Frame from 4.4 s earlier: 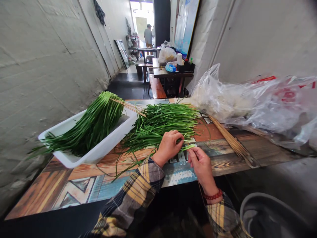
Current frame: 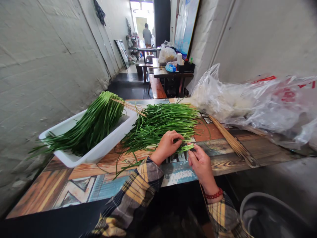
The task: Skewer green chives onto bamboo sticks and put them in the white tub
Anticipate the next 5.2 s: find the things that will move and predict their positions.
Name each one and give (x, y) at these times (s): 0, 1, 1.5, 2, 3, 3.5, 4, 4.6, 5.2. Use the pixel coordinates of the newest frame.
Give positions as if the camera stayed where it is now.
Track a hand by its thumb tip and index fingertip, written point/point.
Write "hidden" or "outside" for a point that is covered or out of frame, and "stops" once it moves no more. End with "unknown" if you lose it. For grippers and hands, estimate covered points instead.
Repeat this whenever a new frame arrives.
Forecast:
left hand: (181, 141)/(184, 141) (184, 142)/(187, 144) (184, 142)/(187, 144) (185, 142)/(186, 146) (189, 146)/(188, 150) (180, 138)/(181, 138) (178, 138)/(180, 141) (185, 142)/(186, 144) (185, 142)/(186, 145)

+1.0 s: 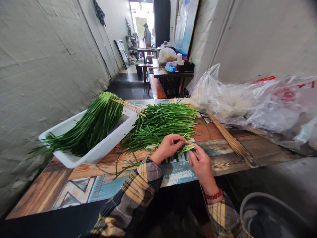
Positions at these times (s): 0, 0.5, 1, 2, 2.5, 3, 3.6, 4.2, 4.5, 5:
left hand: (184, 142)/(187, 144) (184, 142)/(186, 144) (185, 142)/(186, 146) (188, 147)/(188, 151) (179, 138)/(181, 138) (178, 139)/(180, 141) (185, 142)/(186, 145) stops

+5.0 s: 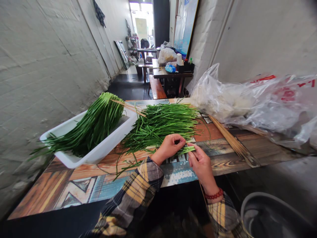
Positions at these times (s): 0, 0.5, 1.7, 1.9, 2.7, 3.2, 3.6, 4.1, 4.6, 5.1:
left hand: (185, 142)/(185, 146) (184, 142)/(185, 146) (186, 145)/(186, 150) (188, 146)/(187, 152) (176, 141)/(176, 141) (177, 139)/(184, 137) (184, 141)/(186, 143) stops

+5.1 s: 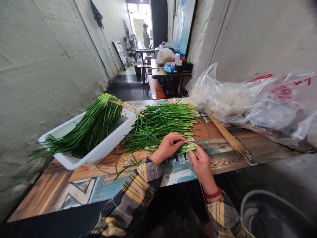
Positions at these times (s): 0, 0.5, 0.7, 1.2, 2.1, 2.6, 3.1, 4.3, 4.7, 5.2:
left hand: (184, 141)/(187, 143) (185, 143)/(186, 145) (185, 144)/(187, 146) (182, 141)/(186, 142) (174, 140)/(177, 140) (182, 139)/(183, 139) (181, 140)/(181, 140) (183, 142)/(185, 144) stops
right hand: (190, 152)/(188, 143) (190, 151)/(193, 139) (190, 151)/(193, 139) (190, 150)/(192, 144) (189, 151)/(189, 142) stops

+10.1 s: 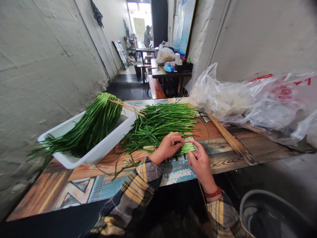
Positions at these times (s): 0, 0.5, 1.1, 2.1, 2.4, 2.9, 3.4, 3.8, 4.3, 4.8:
bamboo skewer: (196, 171) (195, 171) (193, 168) (195, 178) (196, 180) stops
small bunch of green chives: (183, 149) (185, 149) (179, 144) (176, 150) (174, 152) (176, 149) (174, 149) (173, 152) (171, 148) (170, 152)
left hand: (183, 144)/(186, 147) (187, 146)/(189, 146) (184, 139)/(180, 146) (181, 135)/(184, 138) (175, 131)/(178, 132) (171, 137)/(176, 136) (154, 136)/(157, 137) (175, 146)/(179, 131) (149, 153)/(155, 139) (168, 132)/(170, 132)
right hand: (188, 152)/(189, 142) (188, 152)/(189, 143) (186, 151)/(182, 151) (191, 146)/(187, 144) (190, 148)/(188, 147) (197, 146)/(194, 146) (198, 147)/(195, 146) (199, 148)/(194, 146) (197, 148)/(193, 145) (192, 148)/(189, 146)

